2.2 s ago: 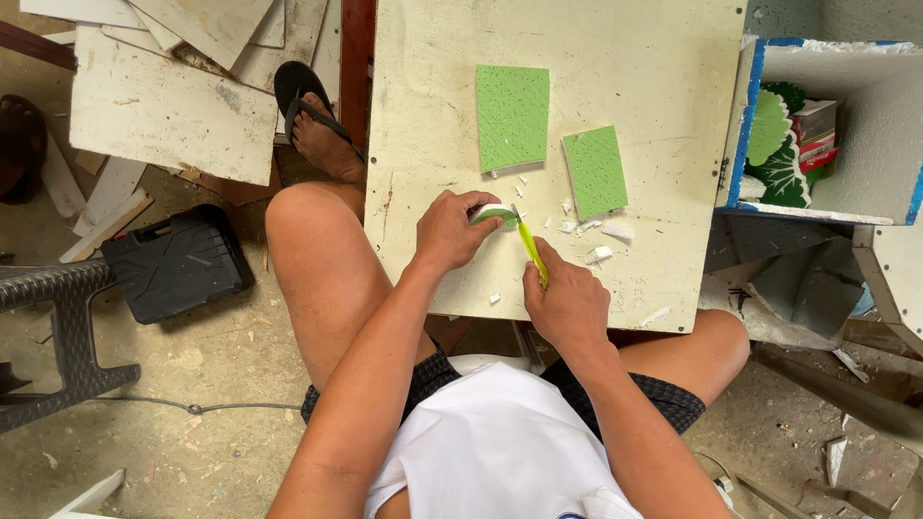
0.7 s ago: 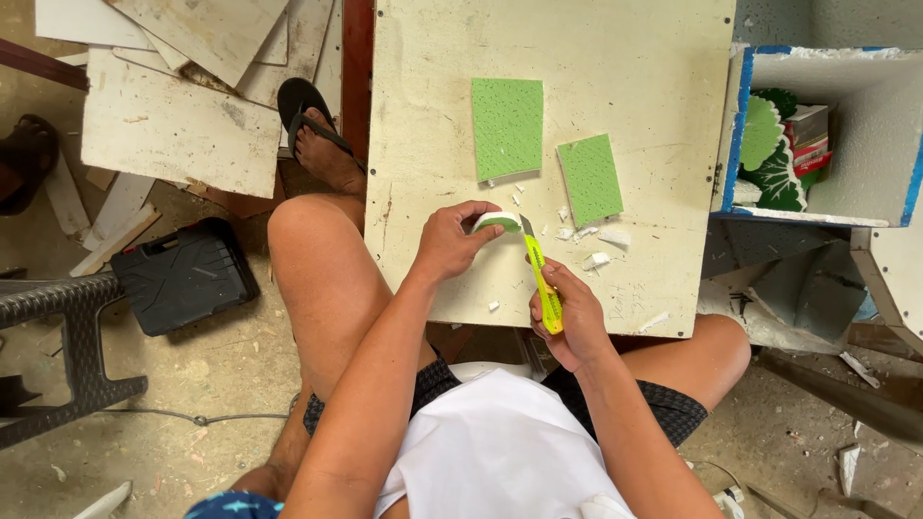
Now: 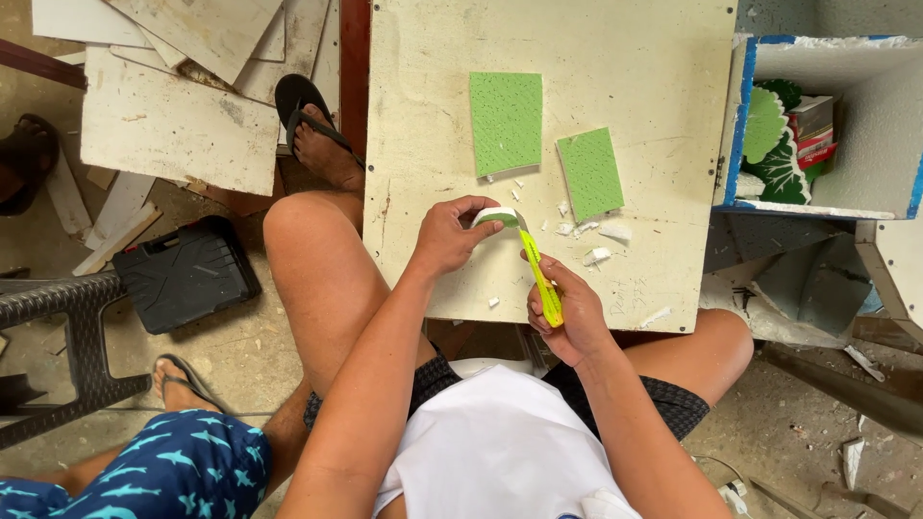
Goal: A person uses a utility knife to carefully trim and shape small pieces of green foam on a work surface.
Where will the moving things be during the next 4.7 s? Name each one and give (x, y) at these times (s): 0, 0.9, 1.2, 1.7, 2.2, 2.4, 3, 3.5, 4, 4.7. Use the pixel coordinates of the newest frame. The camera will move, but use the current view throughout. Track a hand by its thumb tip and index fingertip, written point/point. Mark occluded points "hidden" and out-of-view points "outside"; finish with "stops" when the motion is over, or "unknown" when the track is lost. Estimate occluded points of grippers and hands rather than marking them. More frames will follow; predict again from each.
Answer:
yellow utility knife: (539, 271) (538, 267) (537, 266) (560, 279) (537, 257) (536, 257) (534, 252) (585, 277) (550, 262) (536, 258)
right hand: (546, 262)/(523, 255) (538, 259)/(524, 250) (536, 259)/(528, 249) (562, 277)/(560, 258) (538, 274)/(540, 245) (537, 274)/(538, 247) (537, 267)/(536, 240) (587, 278)/(581, 269) (549, 280)/(555, 257) (536, 275)/(539, 251)

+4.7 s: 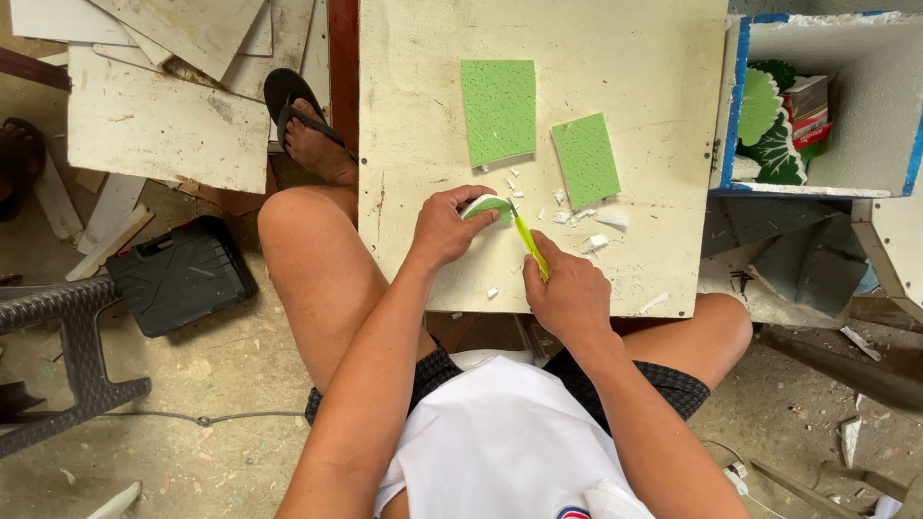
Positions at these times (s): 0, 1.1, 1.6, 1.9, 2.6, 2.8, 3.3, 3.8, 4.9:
yellow utility knife: (532, 247) (541, 255) (536, 252) (538, 255) (538, 254) (535, 251) (530, 247) (545, 241) (521, 230)
right hand: (533, 264)/(535, 240) (548, 251)/(532, 242) (541, 248)/(525, 240) (544, 253)/(529, 245) (536, 251)/(529, 240) (532, 250)/(528, 238) (527, 246)/(528, 232) (546, 266)/(548, 231) (528, 257)/(528, 226)

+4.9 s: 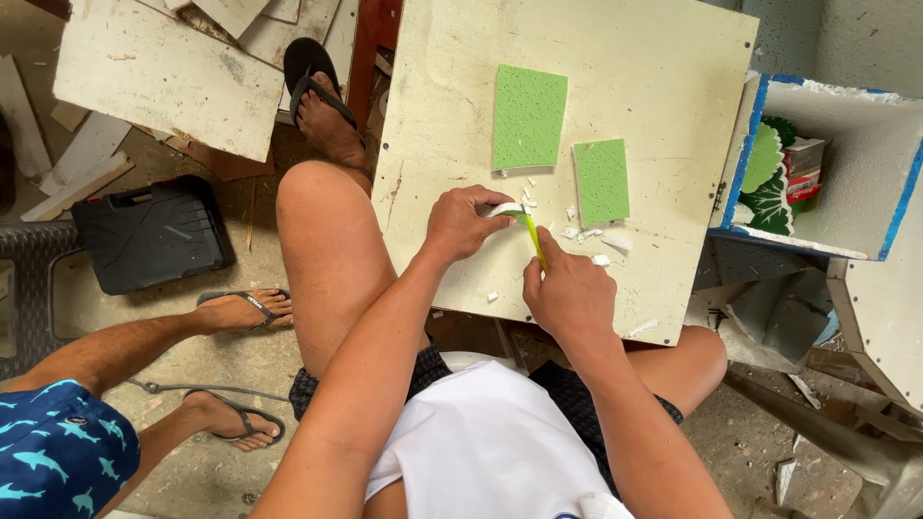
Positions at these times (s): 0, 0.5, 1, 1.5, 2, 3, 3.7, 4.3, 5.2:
yellow utility knife: (535, 239) (620, 279) (560, 224) (585, 285) (568, 273) (547, 258) (540, 256) (540, 254) (543, 242)
left hand: (511, 224)/(511, 207) (516, 217)/(509, 201) (512, 226)/(510, 210) (496, 215)/(488, 196) (496, 210)/(491, 192) (502, 211)/(499, 190) stops
right hand: (540, 266)/(541, 237) (624, 291)/(617, 272) (544, 230)/(551, 222) (592, 292)/(585, 277) (575, 279)/(564, 268) (554, 258)/(548, 240) (546, 255)/(539, 239) (546, 254)/(538, 239) (544, 249)/(546, 230)

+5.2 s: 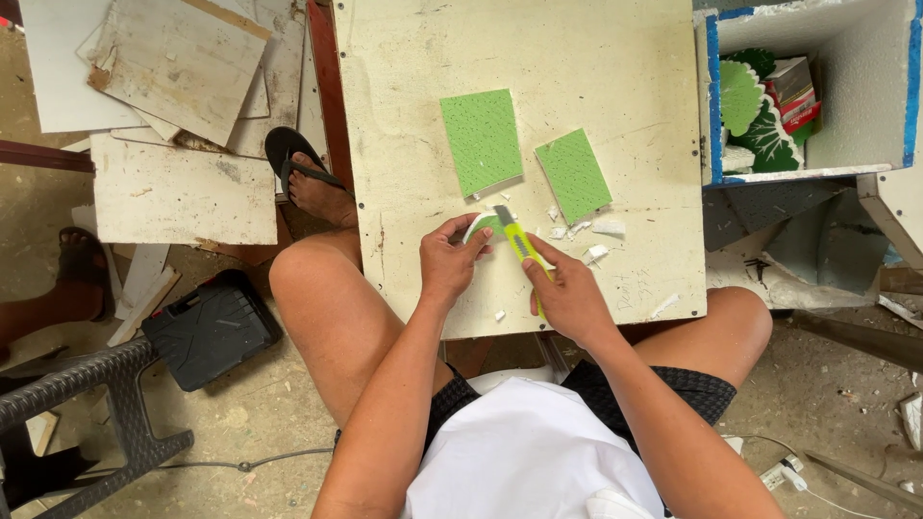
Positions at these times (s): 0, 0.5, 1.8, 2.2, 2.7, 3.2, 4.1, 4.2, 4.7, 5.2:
yellow utility knife: (526, 252) (517, 246) (555, 257) (523, 253) (558, 259) (552, 258) (520, 251) stops
right hand: (527, 261)/(528, 240) (531, 279)/(523, 240) (559, 264)/(561, 242) (527, 259)/(524, 240) (565, 264)/(562, 242) (555, 269)/(555, 243) (526, 268)/(524, 238) (523, 269)/(521, 239) stops

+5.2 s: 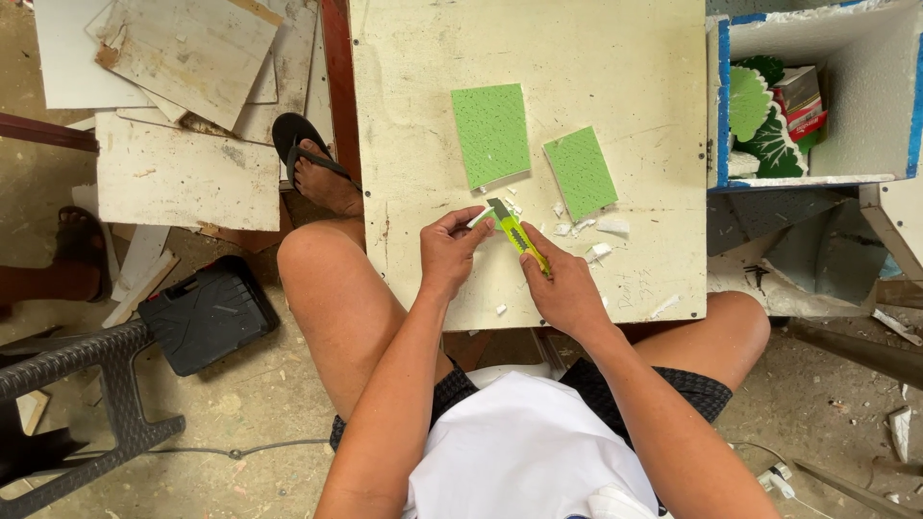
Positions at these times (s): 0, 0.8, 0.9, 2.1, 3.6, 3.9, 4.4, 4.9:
yellow utility knife: (521, 242) (508, 239) (508, 237) (590, 249) (520, 253) (522, 250) (529, 253) (528, 244)
right hand: (528, 261)/(523, 229) (530, 277)/(514, 244) (530, 278)/(511, 244) (598, 259)/(591, 244) (525, 263)/(522, 242) (529, 261)/(524, 240) (535, 257)/(527, 236) (536, 254)/(529, 232)

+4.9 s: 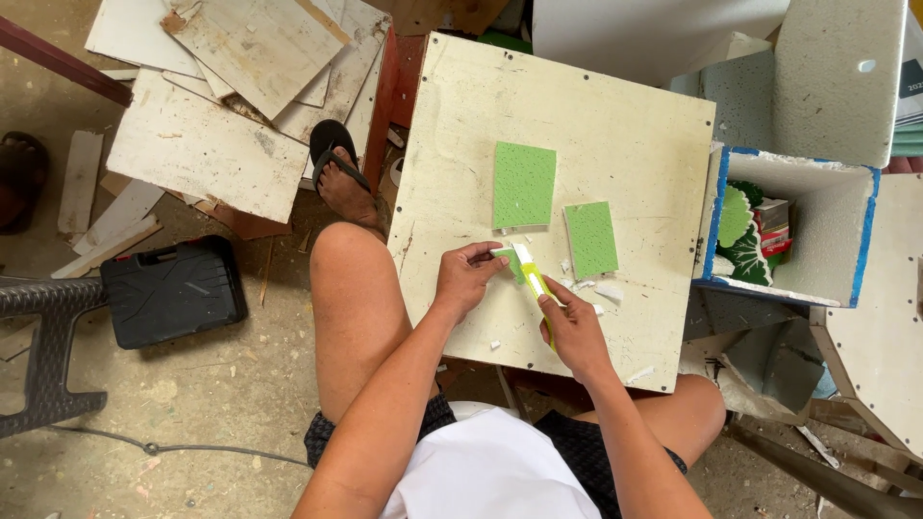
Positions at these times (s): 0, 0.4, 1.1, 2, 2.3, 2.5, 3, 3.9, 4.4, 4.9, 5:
yellow utility knife: (538, 290) (538, 289) (549, 288) (524, 281) (542, 287) (550, 287) (531, 277) (527, 277) (529, 273) (535, 299) (533, 299)

